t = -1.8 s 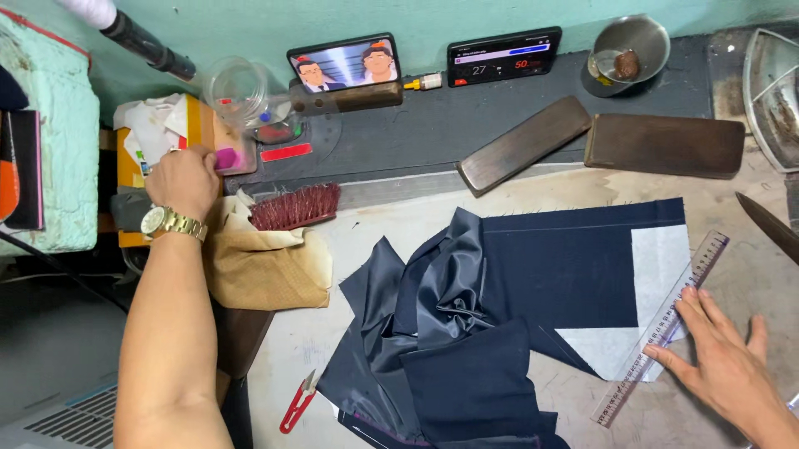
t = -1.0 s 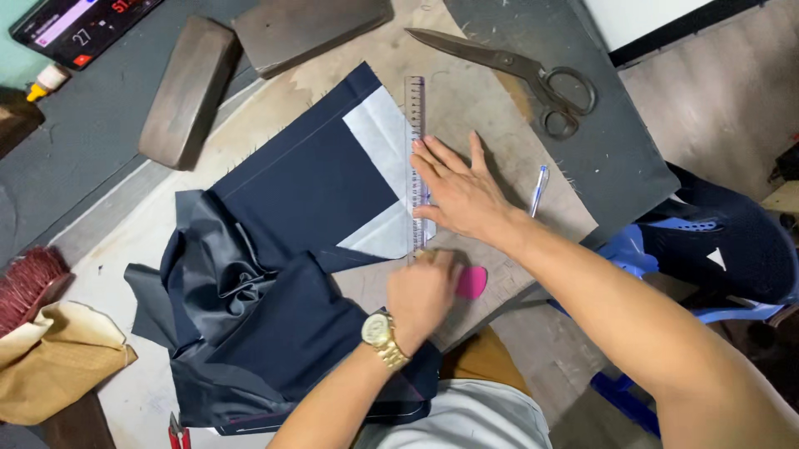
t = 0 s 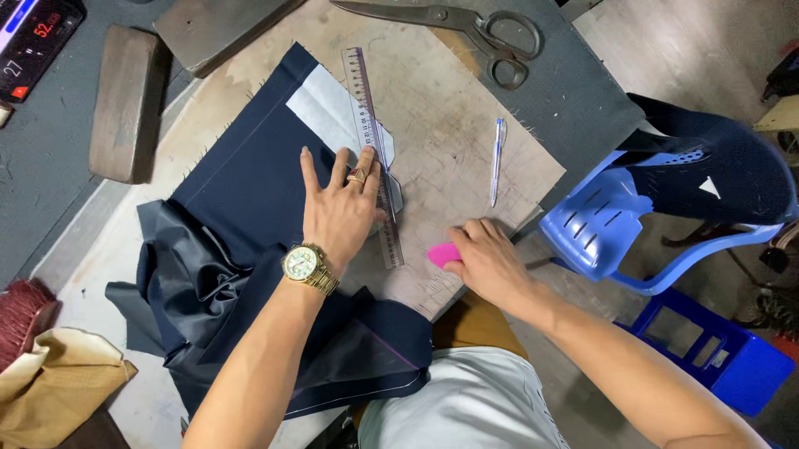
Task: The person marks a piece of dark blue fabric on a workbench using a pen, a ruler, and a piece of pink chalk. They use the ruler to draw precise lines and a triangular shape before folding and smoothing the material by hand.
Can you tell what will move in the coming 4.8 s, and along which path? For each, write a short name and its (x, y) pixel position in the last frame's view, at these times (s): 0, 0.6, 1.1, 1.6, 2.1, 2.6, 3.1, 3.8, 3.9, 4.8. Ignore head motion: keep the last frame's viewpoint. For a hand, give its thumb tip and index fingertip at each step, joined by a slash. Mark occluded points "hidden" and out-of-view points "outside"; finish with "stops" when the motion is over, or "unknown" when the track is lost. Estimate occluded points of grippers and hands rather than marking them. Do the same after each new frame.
pink tailor's chalk: (443, 256) (400, 201) (412, 178) (421, 166) (398, 128) (398, 112) (392, 117) (391, 119) (389, 120) (405, 183)
right hand: (444, 266)/(450, 235) (390, 206)/(399, 208) (414, 173)/(408, 181) (411, 160)/(413, 166) (395, 127)/(403, 116) (398, 107)/(395, 120) (389, 113)/(392, 124) (386, 116)/(397, 93) (386, 119)/(394, 95) (408, 184)/(397, 175)

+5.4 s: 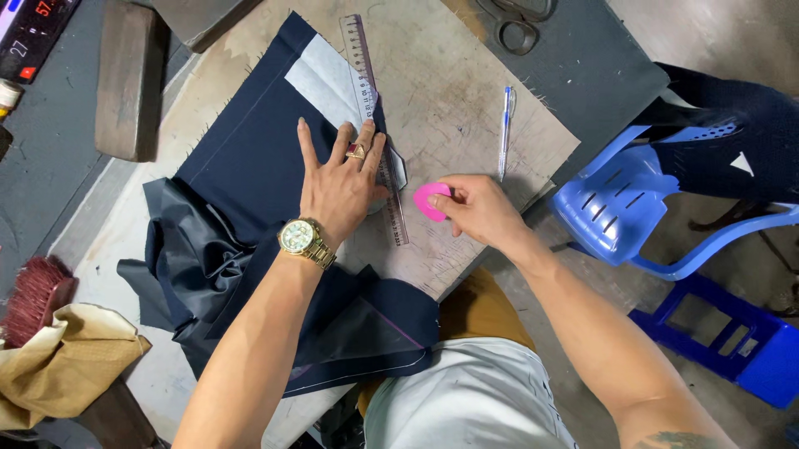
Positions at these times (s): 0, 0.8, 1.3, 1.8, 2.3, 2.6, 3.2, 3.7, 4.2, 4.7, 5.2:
clear plastic ruler: (375, 130) (321, 144) (340, 170) (340, 159) (346, 165) (346, 166) (344, 167) (343, 166) (343, 164) (345, 162) (371, 140)
pink tailor's chalk: (433, 201) (469, 223) stops
blue ballpoint pen: (504, 132) (504, 132) (491, 109) (453, 51) (409, 79) (388, 89) (382, 100) (377, 105) (376, 105) (392, 83) (522, 68)
left hand: (387, 193)/(381, 134) (363, 180)/(326, 145) (414, 182)/(390, 161) (412, 162)/(390, 140) (423, 165)/(399, 144) (421, 164)/(399, 142) (421, 160)/(395, 140) (417, 161)/(394, 140) (417, 161)/(393, 140) (418, 161)/(395, 140) (447, 156)/(425, 133)
right hand: (436, 201)/(426, 192) (474, 225)/(476, 208) (505, 157)/(498, 129) (431, 93)/(423, 91) (398, 110)/(396, 111) (383, 116)/(376, 127) (372, 128)/(371, 138) (370, 128)/(372, 142) (371, 130)/(380, 141) (382, 109)/(387, 124) (492, 94)/(505, 105)

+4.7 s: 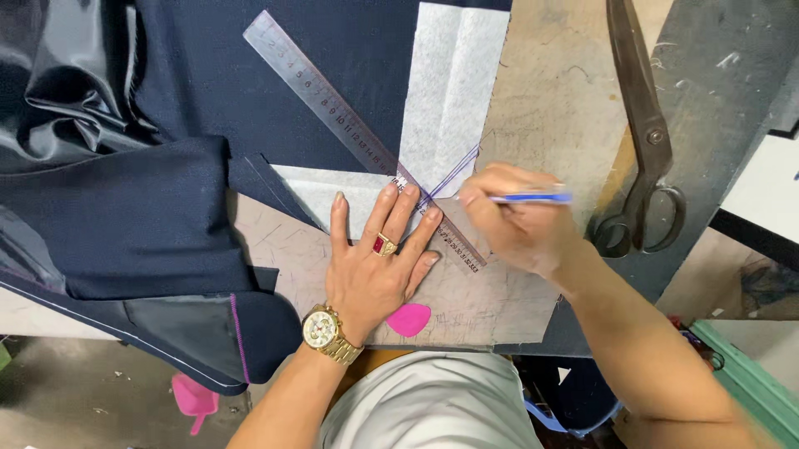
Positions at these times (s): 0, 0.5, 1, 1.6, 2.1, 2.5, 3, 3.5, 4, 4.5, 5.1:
clear plastic ruler: (367, 146) (416, 163) (503, 213) (488, 206) (509, 195) (517, 180) (476, 300) (438, 248) (445, 245) (452, 236) (424, 198)
blue ballpoint pen: (518, 198) (604, 305) (585, 289) (595, 315) (595, 315) (595, 315) (595, 315) (578, 292) (317, 318) (347, 338) (381, 296)
dark blue lined fabric piece: (169, 141) (169, 141) (169, 141) (156, 141) (181, 126) (181, 120) stops
left hand: (437, 251)/(441, 211) (465, 279)/(471, 236) (374, 322)/(398, 312) (296, 256)/(299, 256) (334, 279)/(358, 273) (367, 271)/(383, 264) (358, 295)/(379, 290) (403, 285)/(417, 274) (332, 316)/(349, 316) (348, 340)/(366, 328) (368, 263)/(396, 255)
right hand: (472, 186)/(457, 198) (556, 280)/(549, 290) (566, 298)/(581, 293) (444, 211)/(484, 159) (493, 269)/(515, 260) (487, 292)/(503, 282) (579, 363)/(602, 355) (567, 310)/(573, 307) (398, 329)/(420, 297) (395, 349)/(416, 318) (446, 209)/(467, 183)

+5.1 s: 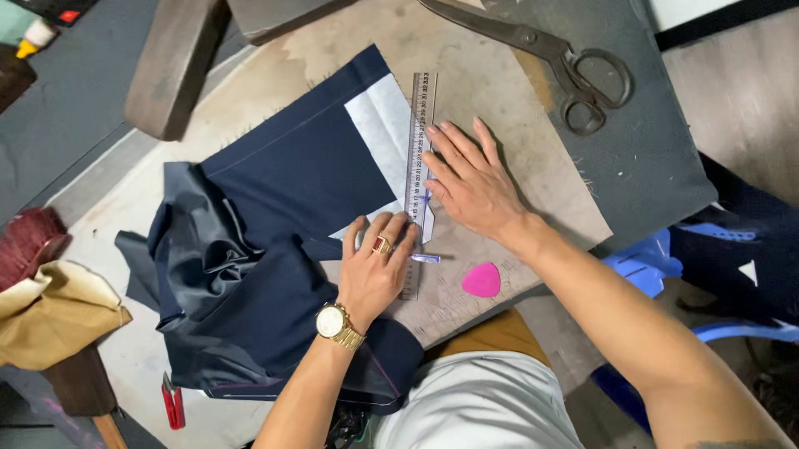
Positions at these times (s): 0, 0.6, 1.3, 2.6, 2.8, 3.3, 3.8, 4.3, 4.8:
clear plastic ruler: (417, 185) (437, 190) (438, 186) (437, 181) (436, 181) (436, 181) (436, 180) (437, 186) (437, 189)
blue ballpoint pen: (423, 258) (430, 266) (429, 263) (431, 265) (431, 266) (430, 267) (431, 266) (371, 254) (322, 212)
left hand: (407, 246)/(417, 228) (424, 255)/(432, 235) (423, 252)/(431, 233) (425, 254)/(431, 235) (424, 254)/(431, 234) (425, 254)/(431, 235) (425, 255)/(432, 234) (365, 239)/(361, 217) (489, 297)/(488, 256)
right hand: (422, 178)/(423, 154) (430, 182)/(445, 159) (434, 184)/(446, 166) (432, 185)/(441, 164) (431, 184)/(440, 164) (432, 185)/(440, 162) (433, 184)/(440, 162) (430, 194)/(445, 168) (427, 194)/(440, 165)

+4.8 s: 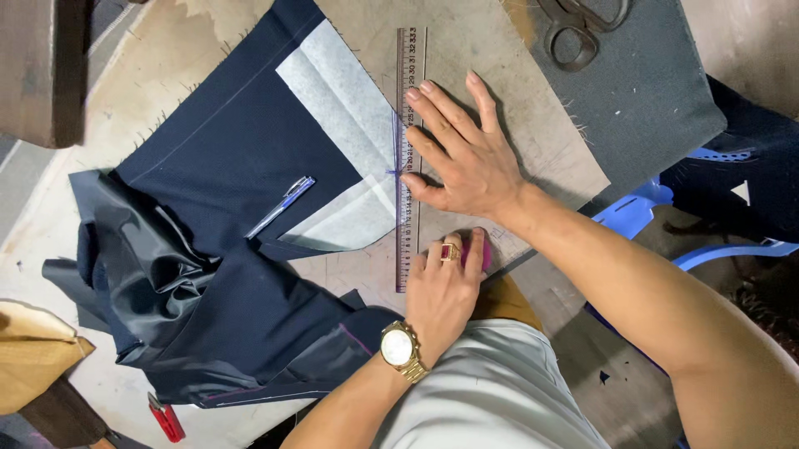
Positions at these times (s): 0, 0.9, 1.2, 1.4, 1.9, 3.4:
clear plastic ruler: (411, 160) (415, 154) (416, 151) (417, 151) (415, 149) (475, 154)
pink tailor's chalk: (479, 254) (373, 124) (378, 115) (380, 115) (382, 178) hidden
left hand: (483, 272)/(478, 229) (379, 137)/(353, 96) (382, 127)/(367, 88) (386, 127)/(370, 90) (384, 188)/(379, 158) unknown
right hand: (399, 172)/(410, 133) (403, 169)/(411, 131) (407, 170)/(412, 129) (405, 167)/(412, 129) (403, 166)/(412, 132) (469, 188)/(469, 157)

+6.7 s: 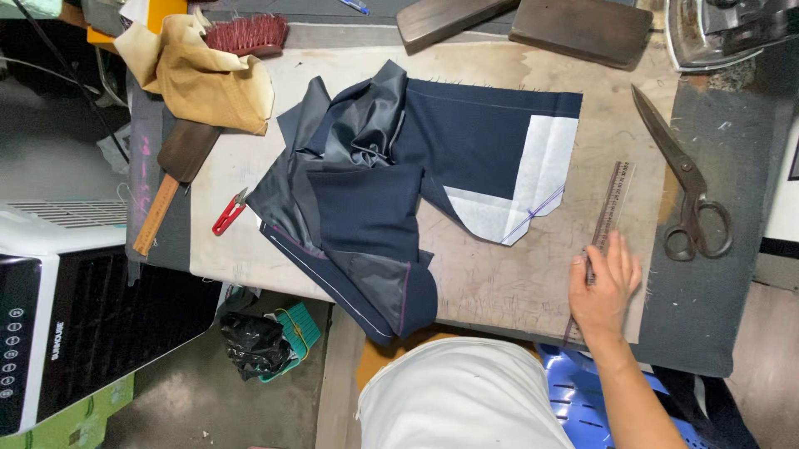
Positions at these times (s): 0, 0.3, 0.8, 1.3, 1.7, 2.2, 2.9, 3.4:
dark blue lined fabric piece: (393, 181) (393, 181) (408, 193) (416, 196) (417, 204) (382, 201) (375, 190) (377, 199)
left hand: (336, 435)/(343, 448) (311, 366)/(316, 383) (405, 287)/(407, 239) (312, 248)/(308, 226) (279, 250)/(253, 258) (220, 212)/(209, 194) (309, 272)/(291, 267) (311, 275)/(295, 273)
right hand: (578, 257)/(586, 249) (498, 248)/(495, 237) (410, 249)/(432, 233) (529, 219)/(528, 212) (532, 214)/(548, 204) (522, 233)/(537, 216) (472, 276)/(465, 272) (452, 291)/(448, 286)

